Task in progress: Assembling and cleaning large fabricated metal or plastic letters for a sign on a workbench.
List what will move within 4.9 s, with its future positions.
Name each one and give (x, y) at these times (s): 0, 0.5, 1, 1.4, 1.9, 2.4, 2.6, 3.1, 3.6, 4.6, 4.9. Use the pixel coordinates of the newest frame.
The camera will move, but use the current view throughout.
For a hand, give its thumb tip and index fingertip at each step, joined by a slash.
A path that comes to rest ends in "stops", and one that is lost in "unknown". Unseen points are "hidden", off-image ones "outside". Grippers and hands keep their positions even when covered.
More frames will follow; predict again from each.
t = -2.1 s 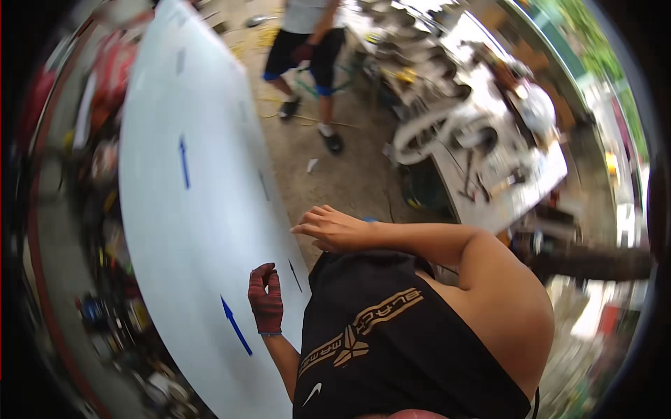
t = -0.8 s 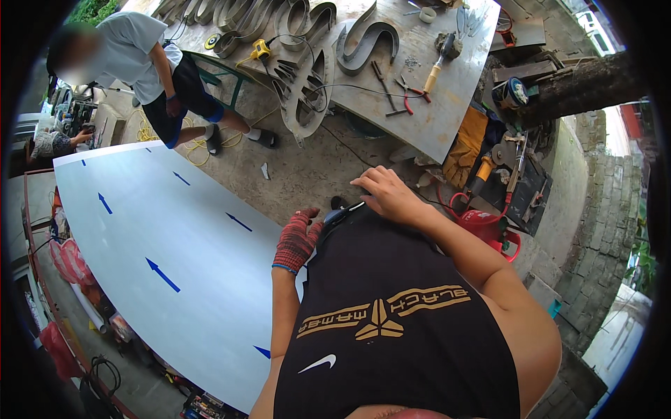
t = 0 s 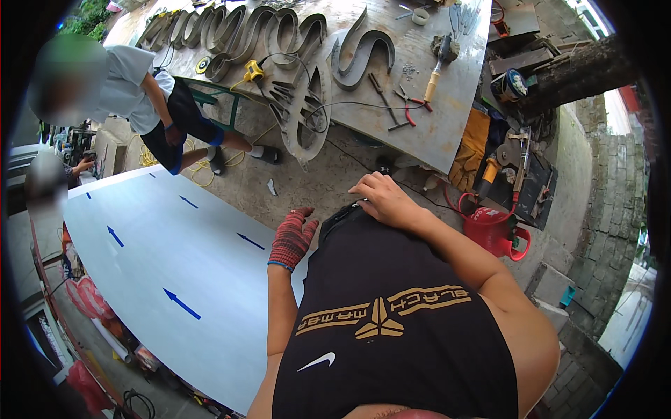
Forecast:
left hand: (314, 223)/(310, 209) (359, 170)/(353, 158) (349, 156)/(344, 146) (351, 134)/(349, 124) (355, 150)/(349, 140) (358, 166)/(349, 156) (360, 168)/(351, 161) (354, 168)/(347, 157) (361, 160)/(352, 153) (359, 166)/(350, 159) (362, 165)/(353, 159)
right hand: (363, 204)/(354, 192) (416, 127)/(410, 114) (402, 115)/(396, 104) (416, 115)/(413, 106) (413, 116)/(408, 106) (409, 122)/(402, 112) (408, 121)/(401, 111) (407, 121)/(400, 113) (410, 117)/(404, 108) (407, 120)/(400, 112) (409, 123)/(404, 117)

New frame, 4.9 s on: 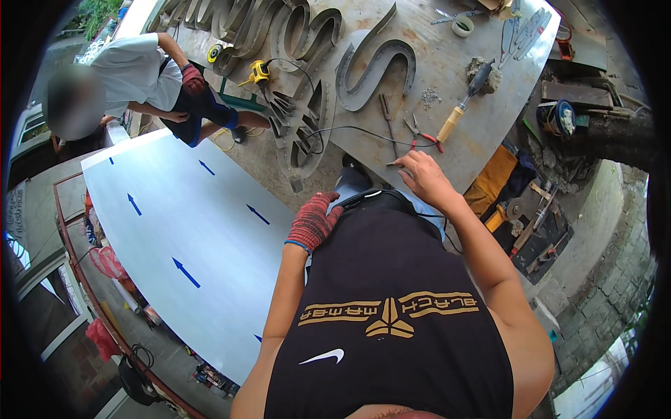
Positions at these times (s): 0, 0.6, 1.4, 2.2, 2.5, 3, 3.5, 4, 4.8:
wooden-handled soldering iron: (463, 104) (463, 104) (463, 104) (463, 104) (463, 104) (463, 104) (462, 104) (473, 110) (479, 111)
handful of small metal screws: (431, 96) (431, 96) (426, 96) (423, 99) (396, 115) (391, 123) (369, 135) (367, 134) (364, 135)
left hand: (340, 209)/(336, 196) (334, 194)/(333, 183) (319, 168)/(320, 159) (338, 153)/(343, 152) (379, 114)/(396, 122) (390, 113)/(395, 119) (365, 132)/(371, 129) (361, 130)/(368, 129) (358, 127)/(366, 130)
right hand: (402, 174)/(399, 165) (418, 135)/(417, 122) (430, 110)/(428, 94) (427, 107)/(427, 101) (402, 124)/(401, 117) (450, 119)/(464, 118) (440, 119)/(450, 125) (462, 128)/(471, 128) (467, 126)/(478, 127)

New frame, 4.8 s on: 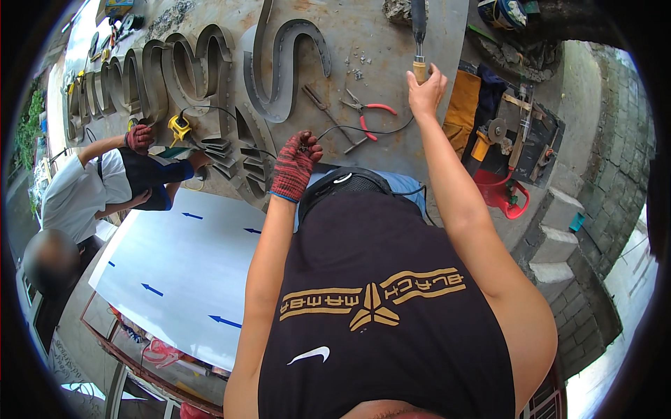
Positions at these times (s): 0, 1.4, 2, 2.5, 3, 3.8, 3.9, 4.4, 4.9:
handful of small metal screws: (305, 148) (305, 152) (314, 142) (300, 152) (298, 150) (310, 141) (317, 135) (334, 117) (323, 125)
left hand: (297, 136)/(307, 134) (294, 139)/(310, 137) (308, 129)/(316, 132) (294, 140)/(302, 142) (292, 139)/(301, 140) (302, 129)/(314, 129) (305, 121)/(320, 121) (322, 104)/(337, 102) (314, 113)/(325, 115)
right hand: (413, 72)/(426, 67) (349, 115)/(352, 110) (388, 62)/(388, 50) (379, 71)/(384, 50) (365, 77)/(364, 54) (363, 69)/(359, 65) (359, 72)/(356, 67) (340, 121)/(335, 115) (363, 72)/(362, 60)

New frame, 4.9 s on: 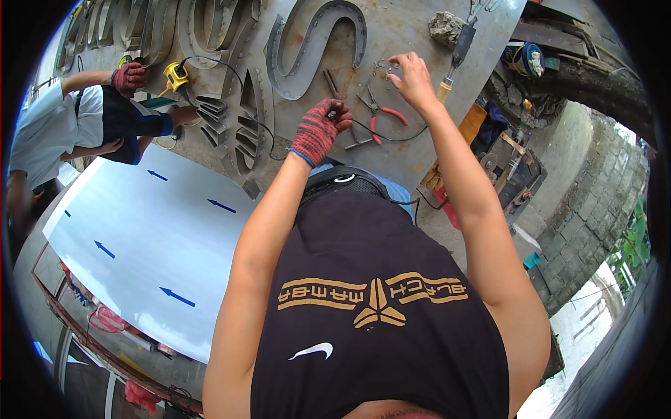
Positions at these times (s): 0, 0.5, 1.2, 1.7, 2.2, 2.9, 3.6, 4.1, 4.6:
handful of small metal screws: (332, 114) (313, 130) (308, 133) (320, 126) (334, 117) (320, 130) (333, 120) (327, 122) (313, 131)
left hand: (328, 100)/(337, 105) (307, 116)/(317, 121) (302, 119)/(312, 122) (314, 109)/(328, 113) (331, 101)/(340, 106) (318, 114)/(324, 120) (324, 104)/(340, 109) (322, 105)/(332, 112) (309, 115)/(315, 121)
right hand: (387, 74)/(391, 63) (377, 78)/(376, 69) (382, 76)/(387, 69) (375, 84)/(377, 79) (393, 88)/(396, 79) (386, 81)/(389, 75) (370, 96)/(371, 91) (383, 80)/(386, 73) (378, 72)/(382, 67)

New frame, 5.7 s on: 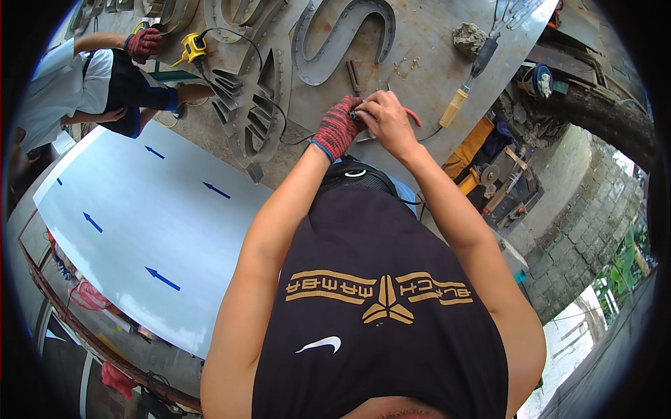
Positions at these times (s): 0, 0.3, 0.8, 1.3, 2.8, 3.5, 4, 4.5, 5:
handful of small metal screws: (353, 113) (344, 117) (334, 119) (344, 111) (340, 114) (345, 109) (335, 118) (344, 112) (355, 107)
left hand: (349, 97)/(361, 100) (346, 99)/(352, 107) (337, 102)/(340, 109) (336, 93)/(354, 100) (330, 93)/(347, 103) (341, 90)/(355, 100) (334, 100)/(341, 109) (337, 93)/(349, 101) (347, 88)/(362, 96)
right hand: (362, 112)/(364, 108) (403, 81)/(407, 77) (398, 75)/(402, 72) (376, 95)/(378, 90) (413, 69)/(417, 67) (400, 71)/(405, 67) (413, 61)/(420, 61) (415, 66)/(420, 65) (380, 92)/(380, 87)

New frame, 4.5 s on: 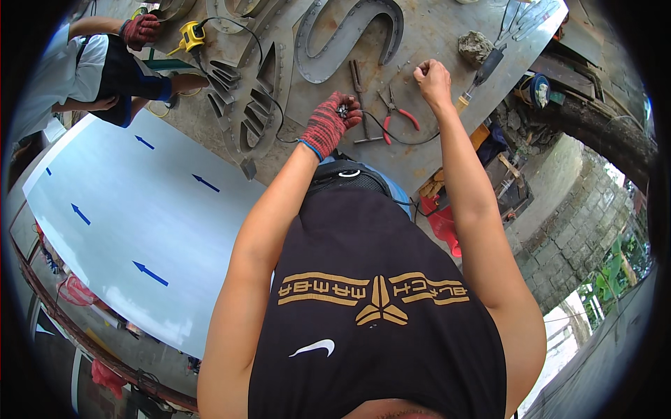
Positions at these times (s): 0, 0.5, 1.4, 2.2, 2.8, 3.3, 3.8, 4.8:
handful of small metal screws: (343, 111) (355, 107) (333, 113) (332, 114) (329, 116) (329, 114) (348, 109) (321, 115)
left hand: (338, 92)/(349, 101) (347, 88)/(363, 96) (326, 92)/(341, 101) (325, 94)/(341, 103) (323, 96)/(335, 104) (321, 96)/(337, 103) (339, 90)/(353, 98) (314, 96)/(327, 104)
right hand: (417, 70)/(422, 69) (381, 94)/(382, 89) (397, 68)/(402, 66) (402, 71)/(405, 67) (399, 73)/(403, 70) (401, 73)/(405, 70) (372, 94)/(371, 88) (398, 67)/(403, 67)

